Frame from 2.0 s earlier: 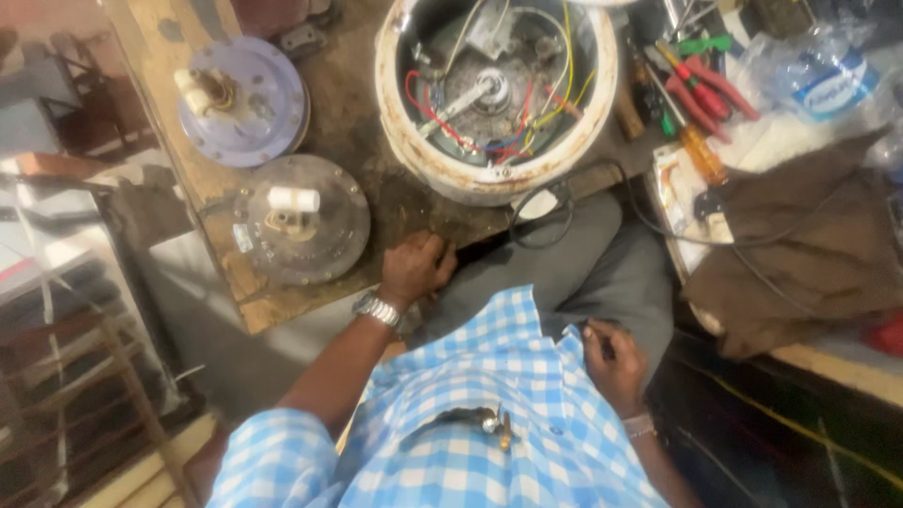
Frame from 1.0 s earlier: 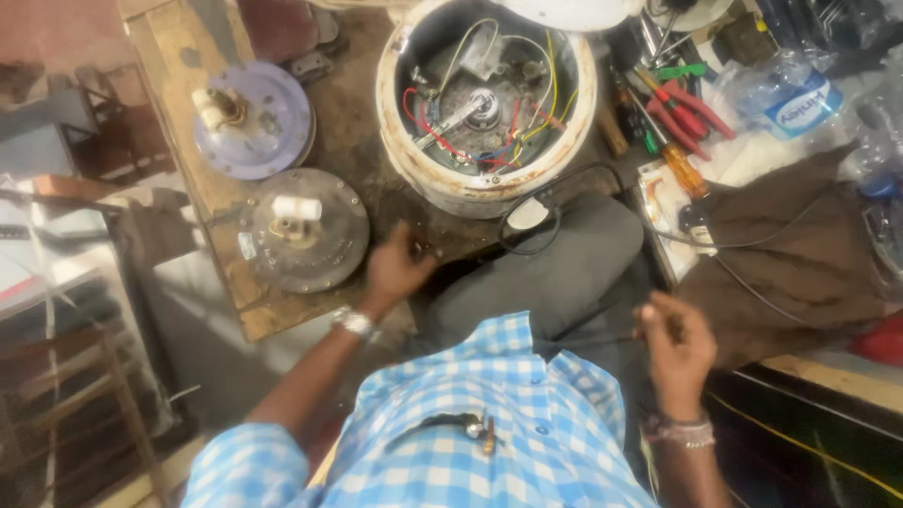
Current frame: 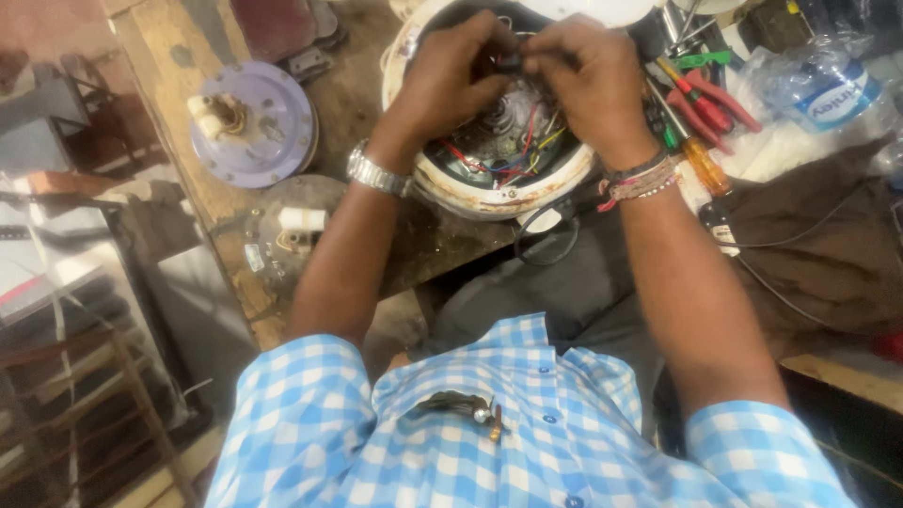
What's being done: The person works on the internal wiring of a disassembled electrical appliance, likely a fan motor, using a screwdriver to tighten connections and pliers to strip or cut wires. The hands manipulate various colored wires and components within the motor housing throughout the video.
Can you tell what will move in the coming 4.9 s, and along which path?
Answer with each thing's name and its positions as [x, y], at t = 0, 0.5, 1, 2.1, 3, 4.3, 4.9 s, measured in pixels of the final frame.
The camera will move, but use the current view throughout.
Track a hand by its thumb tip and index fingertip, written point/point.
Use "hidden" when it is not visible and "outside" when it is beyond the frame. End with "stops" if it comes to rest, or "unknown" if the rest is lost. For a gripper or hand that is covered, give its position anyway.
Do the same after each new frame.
small black switch with metal terminals: [509, 62] [517, 56] [517, 56] [514, 53] stops
left hand: [508, 82]/[508, 44] [509, 73]/[501, 65] [506, 73]/[501, 62] [506, 73]/[507, 43] [503, 59]/[498, 37] stops

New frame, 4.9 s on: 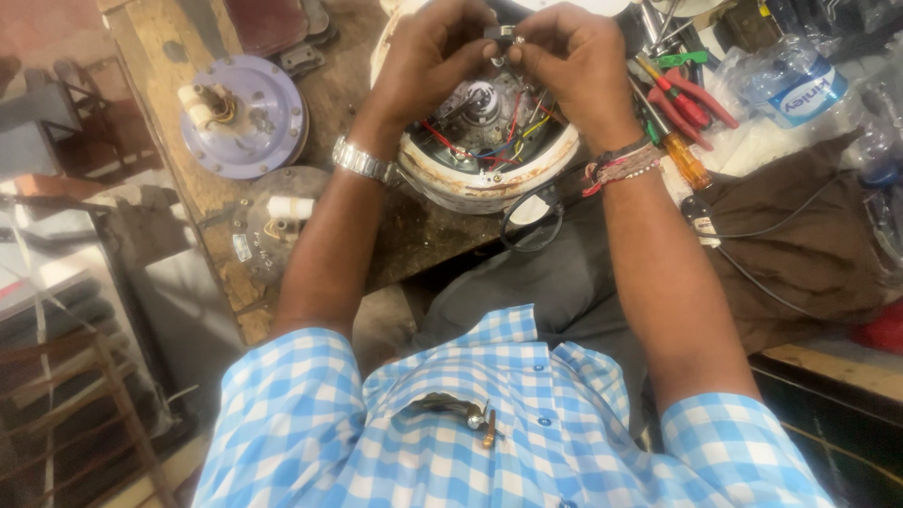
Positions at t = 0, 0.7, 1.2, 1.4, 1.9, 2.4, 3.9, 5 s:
small black switch with metal terminals: [502, 35] [489, 25] [485, 42] [485, 49] [485, 44] [486, 58] stops
green-handled screwdriver: [650, 128] [650, 128] hidden hidden hidden [549, 18] [520, 12] [511, 2]
left hand: [492, 47]/[489, 29] [495, 47]/[494, 29] [491, 56]/[493, 31] [490, 67]/[492, 40] [491, 63]/[492, 43] [494, 75]/[494, 49] [498, 76]/[501, 45] [490, 78]/[492, 54]
right hand: [519, 48]/[520, 34] [686, 72]/[695, 54] [647, 135]/[648, 130] [644, 138]/[654, 121] outside [526, 33]/outside outside outside

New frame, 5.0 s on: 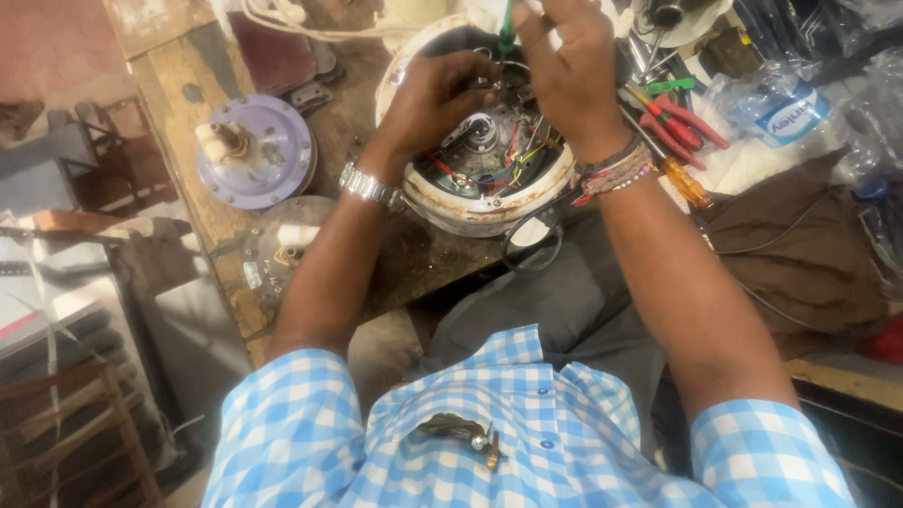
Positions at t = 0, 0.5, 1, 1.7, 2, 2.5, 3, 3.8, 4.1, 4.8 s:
green-handled screwdriver: [508, 31] [506, 41] [513, 31] [543, 71] [561, 70] [590, 68] [607, 87] [636, 117] stops
left hand: [491, 100]/[492, 77] [491, 100]/[492, 75] [493, 100]/[492, 81] [497, 93]/[497, 78] [504, 101]/[503, 80] [500, 92]/[497, 68] [495, 82]/[496, 60] [491, 83]/[488, 11] [494, 90]/[483, 6] [389, 39]/[382, 27]
right hand: [514, 9]/[515, 13] [504, 19]/[516, 10] [519, 5]/outside [505, 72]/[511, 61] [508, 97]/[507, 89] [557, 79]/[564, 74] [592, 166]/[603, 157] [516, 78]/[516, 49] [489, 93]/[496, 53] [499, 93]/[502, 51]

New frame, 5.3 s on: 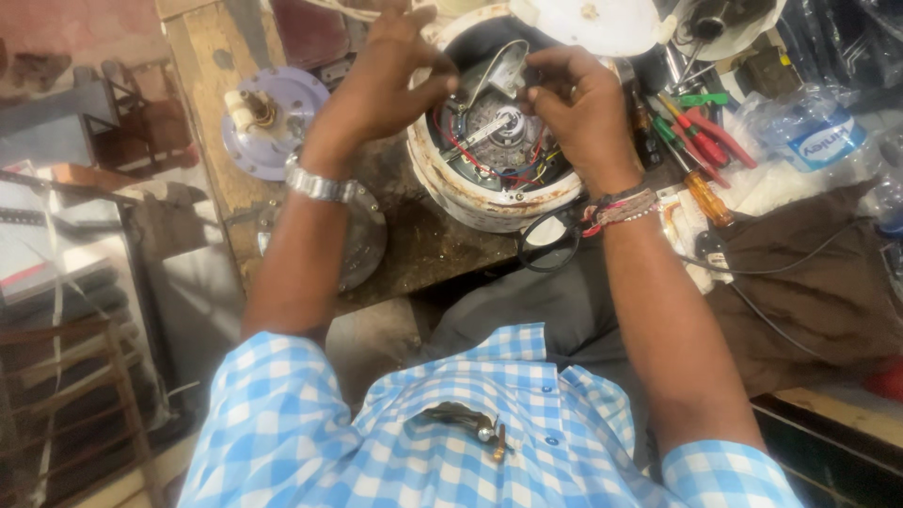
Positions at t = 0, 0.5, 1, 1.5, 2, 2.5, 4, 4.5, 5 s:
small black switch with metal terminals: [533, 82] [533, 86] [533, 85] [512, 88] [469, 94] [472, 93] hidden [476, 117] [471, 116]
left hand: [452, 92]/[453, 81] [450, 141]/[444, 127] [449, 91]/[452, 84] [460, 93]/[454, 89] [457, 95]/[454, 95] [459, 107]/[457, 98] stops
right hand: [531, 92]/[529, 61] [538, 94]/[535, 66] [533, 92]/[531, 71] [507, 94]/[513, 82] [482, 105]/[474, 95] [483, 95]/[478, 93] [518, 67]/[510, 37] [473, 124]/[490, 92] [474, 122]/[476, 115]

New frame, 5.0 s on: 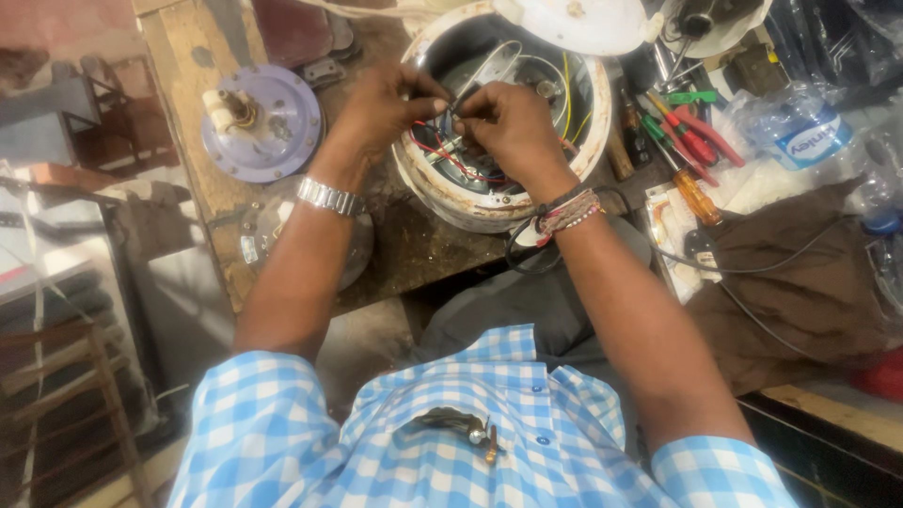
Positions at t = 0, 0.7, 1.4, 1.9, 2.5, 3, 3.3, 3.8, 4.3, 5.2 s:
right hand: [461, 123]/[464, 116] [465, 121]/[469, 115] [458, 128]/[454, 93] [460, 126]/[458, 107] [461, 126]/[461, 111] [464, 111]/[473, 99] [647, 80]/[657, 67] [724, 131]/[733, 115] [645, 145]/[649, 123] [610, 157]/[615, 135]

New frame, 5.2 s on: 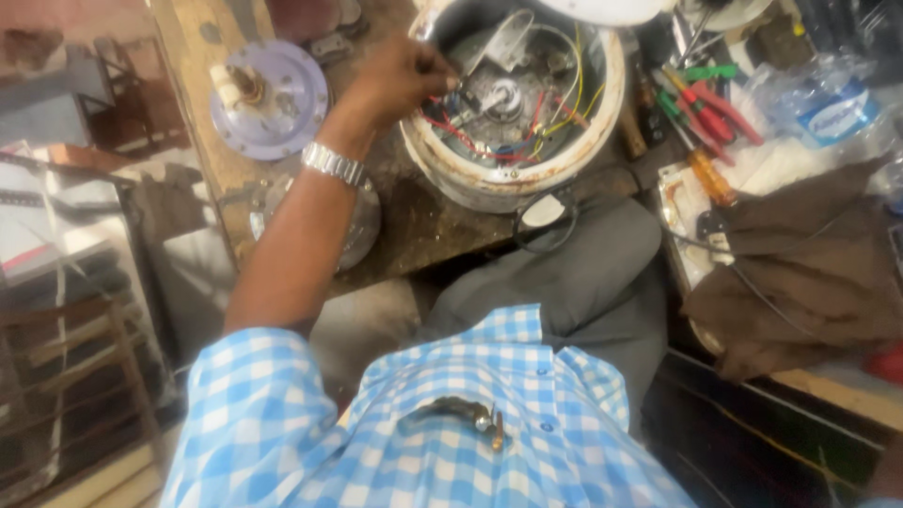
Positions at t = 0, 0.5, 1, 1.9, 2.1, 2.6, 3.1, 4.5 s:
small black switch with metal terminals: [464, 96] [479, 94] [459, 121] [461, 104] [459, 107] [455, 109] stops
orange-handled screwdriver: [704, 169] [704, 169] [704, 169] [697, 174] [710, 166] outside [407, 58] [449, 43]
white sleeved wire: [491, 41] [505, 37] [485, 70] [488, 52] [487, 52] [480, 53] stops
left hand: [452, 84]/[453, 81] [463, 90]/[463, 87] [446, 109]/[449, 103] [451, 95]/[449, 90] [446, 96]/[445, 91] [441, 102]/[443, 96] stops
right hand: [617, 142]/[623, 120] [637, 92]/[647, 62] [662, 74]/[674, 37] [698, 199]/[717, 180] [715, 191]/[736, 173] [784, 65]/[837, 12] [507, 87]/[538, 16] [518, 65]/[548, 18]

